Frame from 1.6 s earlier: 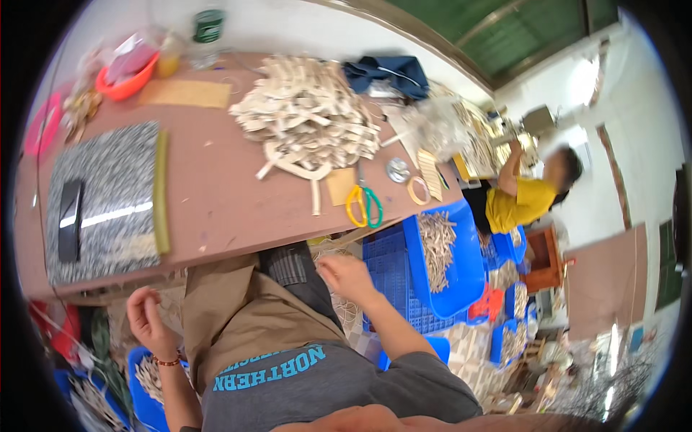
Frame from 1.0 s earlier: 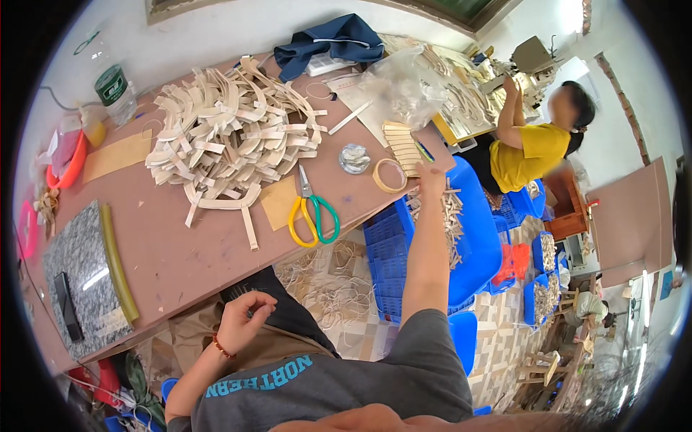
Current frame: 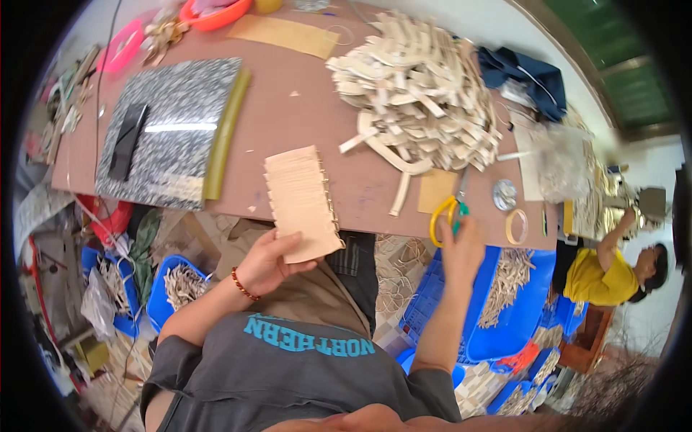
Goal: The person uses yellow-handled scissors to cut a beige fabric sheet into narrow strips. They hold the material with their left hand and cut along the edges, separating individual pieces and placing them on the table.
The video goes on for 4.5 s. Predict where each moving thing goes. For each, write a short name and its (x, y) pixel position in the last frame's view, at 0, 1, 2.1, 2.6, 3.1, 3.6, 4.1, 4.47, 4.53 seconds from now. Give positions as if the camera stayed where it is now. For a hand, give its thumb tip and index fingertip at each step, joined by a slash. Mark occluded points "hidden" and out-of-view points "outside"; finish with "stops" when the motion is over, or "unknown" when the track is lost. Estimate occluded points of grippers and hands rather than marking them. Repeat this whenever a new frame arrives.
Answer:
yellow and green handled scissors: (453, 206) (352, 291) (365, 277) (344, 281) (338, 266) (335, 262) stops
beige fabric sheet with buckles: (303, 203) (258, 192) (307, 159) (321, 161) (325, 162) (326, 161) stops
left hand: (299, 235)/(311, 228) (279, 237)/(280, 226) (314, 220)/(335, 212) (310, 219)/(327, 210) (310, 219)/(322, 210) (315, 216)/(321, 215) stops
right hand: (445, 224)/(461, 223) (343, 319)/(348, 295) (380, 295)/(348, 298) (375, 288)/(329, 308) (368, 275)/(321, 292) (366, 267)/(320, 290) stops

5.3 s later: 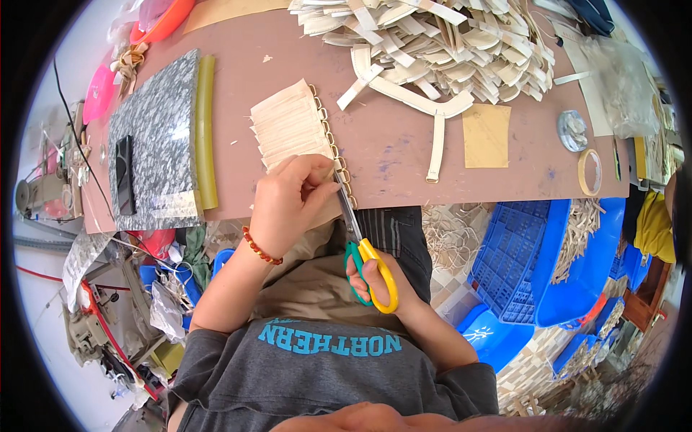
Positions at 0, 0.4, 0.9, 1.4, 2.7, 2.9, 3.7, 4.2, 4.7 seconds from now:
yellow and green handled scissors: (360, 244) (357, 242) (353, 232) (347, 233) (370, 246) (369, 247) (366, 236) (364, 227) (364, 227)
beige fabric sheet with buckles: (298, 146) (297, 146) (298, 146) (302, 148) (318, 165) (320, 164) (320, 166) (323, 172) (323, 173)
left hand: (327, 183)/(323, 173) (322, 183)/(315, 181) (324, 186)/(319, 185) (324, 189)/(319, 189) (346, 211)/(340, 208) (346, 211)/(339, 209) (332, 212)/(325, 210) (294, 180)/(297, 169) (336, 160)/(328, 158)
right hand: (363, 259)/(350, 274) (380, 258)/(348, 275) (395, 229)/(337, 267) (396, 232)/(329, 269) (413, 250)/(352, 278) (411, 250)/(352, 279) (407, 239)/(352, 269) (386, 235)/(351, 257) (386, 237)/(351, 261)

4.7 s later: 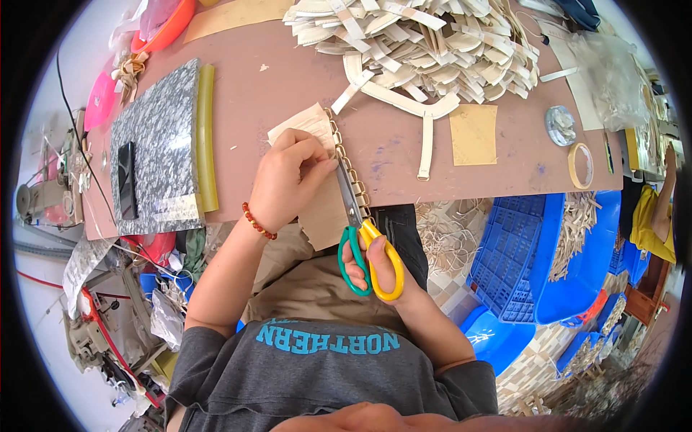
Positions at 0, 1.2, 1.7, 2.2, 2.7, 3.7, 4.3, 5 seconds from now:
yellow and green handled scissors: (359, 226) (349, 216) (351, 217) (347, 223) (343, 224) (374, 248) (361, 228) (349, 223)
left hand: (331, 163)/(323, 161) (330, 169)/(325, 169) (327, 169)/(323, 169) (326, 174)/(322, 172) (324, 176)/(319, 174) (327, 144)/(325, 140) (330, 148)/(321, 146) (322, 148)/(318, 145)
right hand: (380, 235)/(347, 260) (397, 217)/(334, 249) (397, 219)/(336, 251) (392, 228)/(328, 255) (377, 230)/(326, 256) (392, 265)/(356, 276) (380, 236)/(340, 255) (369, 231)/(331, 254)

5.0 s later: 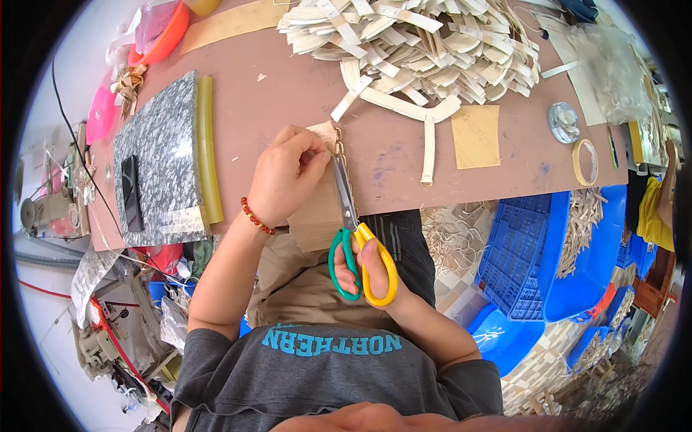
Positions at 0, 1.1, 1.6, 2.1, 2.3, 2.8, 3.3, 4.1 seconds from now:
yellow and green handled scissors: (354, 230) (343, 213) (341, 199) (346, 198) (403, 257) (418, 260) (392, 277) (365, 264)
beige fabric sheet with buckles: (316, 189) (314, 181) (314, 186) (313, 187) (313, 187) (313, 187) (296, 187) (301, 187)
thin curled beige trimming scrap: hidden hidden hidden (274, 166) (271, 203) (270, 267) stops
left hand: (324, 157)/(320, 153) (318, 158)/(317, 157) (317, 155)/(316, 157) (254, 175)/(260, 176) (255, 280)/(265, 280) (351, 234)/(362, 227) (302, 238)/(304, 227) (299, 242)/(294, 224)
right hand: (374, 238)/(337, 261) (367, 214)/(328, 244) (364, 197)/(324, 232) (381, 193)/(331, 233) (444, 288)/(386, 289) (400, 278)/(408, 273) (384, 308)/(403, 280) (364, 296)/(375, 268)

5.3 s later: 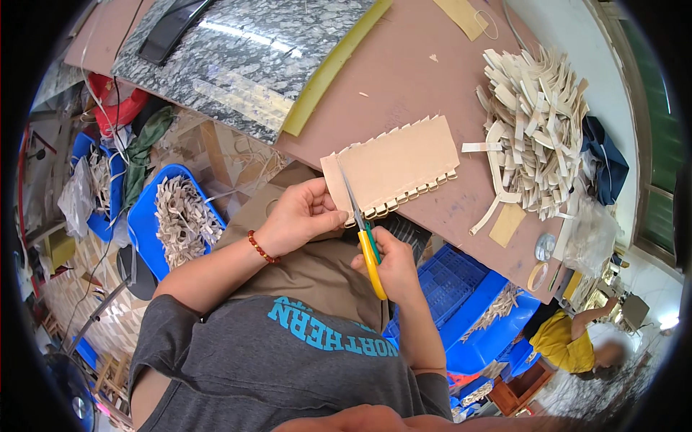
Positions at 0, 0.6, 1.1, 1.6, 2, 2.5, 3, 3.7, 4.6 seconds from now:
yellow and green handled scissors: (363, 232) (400, 270) (393, 269) (387, 270) (381, 262) (374, 253) (370, 233) (372, 232) (397, 272)
beige fabric sheet with buckles: (393, 168) (407, 165) (403, 164) (400, 169) (399, 170) (400, 174) (400, 173) (407, 164) (404, 169)
narrow beige strip with buckle: (336, 189) (359, 84) (350, 68) stops
narrow beige strip with buckle: hidden hidden hidden hidden hidden hidden (353, 190) (361, 216) (396, 81)
left hand: (344, 215)/(351, 196) (348, 114)/(351, 86) (363, 204)/(367, 206) (355, 205)/(358, 210) (356, 205)/(357, 213) (358, 209)/(357, 216) (358, 218)/(359, 224) (352, 246)/(348, 256) (367, 211)/(368, 216)
right hand: (348, 261)/(370, 251) (382, 298)/(388, 285) (376, 299)/(401, 285) (370, 302)/(397, 285) (365, 294)/(379, 274) (356, 280)/(367, 268) (352, 262)/(367, 253) (356, 265)/(366, 249) (380, 301)/(408, 284)

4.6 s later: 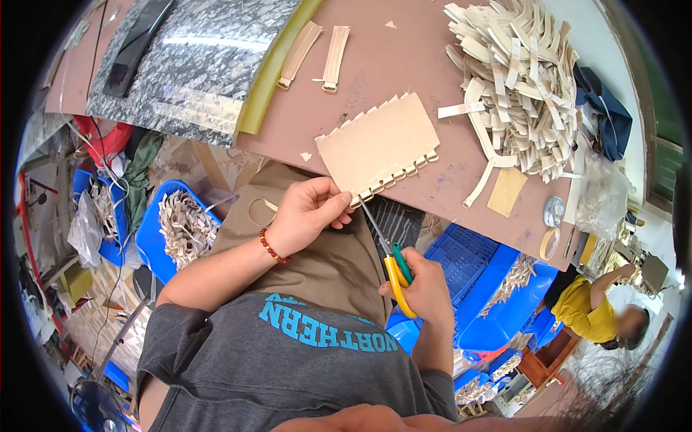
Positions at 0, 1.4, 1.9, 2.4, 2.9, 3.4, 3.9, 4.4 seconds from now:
yellow and green handled scissors: (390, 256) (368, 224) (370, 221) (390, 259) (409, 237) (388, 226) (372, 265) (361, 253)
beige fabric sheet with buckles: (378, 147) (380, 148) (379, 145) (379, 145) (379, 145) (388, 133) (388, 157) (384, 161)
narrow beige strip with buckle: hidden (338, 191) (338, 192) (321, 187) (352, 66) (322, 108) stops
left hand: (346, 197)/(350, 202) (345, 215)/(344, 224) (345, 217)/(341, 226) (321, 211)/(314, 219) (332, 69)/(339, 48) (344, 132)/(349, 101) (339, 177)/(337, 173) (337, 183)/(332, 168)
right hand: (377, 288)/(404, 268) (361, 263)/(378, 234) (352, 252)/(386, 232) (378, 297)/(393, 258) (388, 265)/(399, 249) (400, 266)/(365, 244) (398, 295)/(354, 284) (361, 289)/(346, 273)

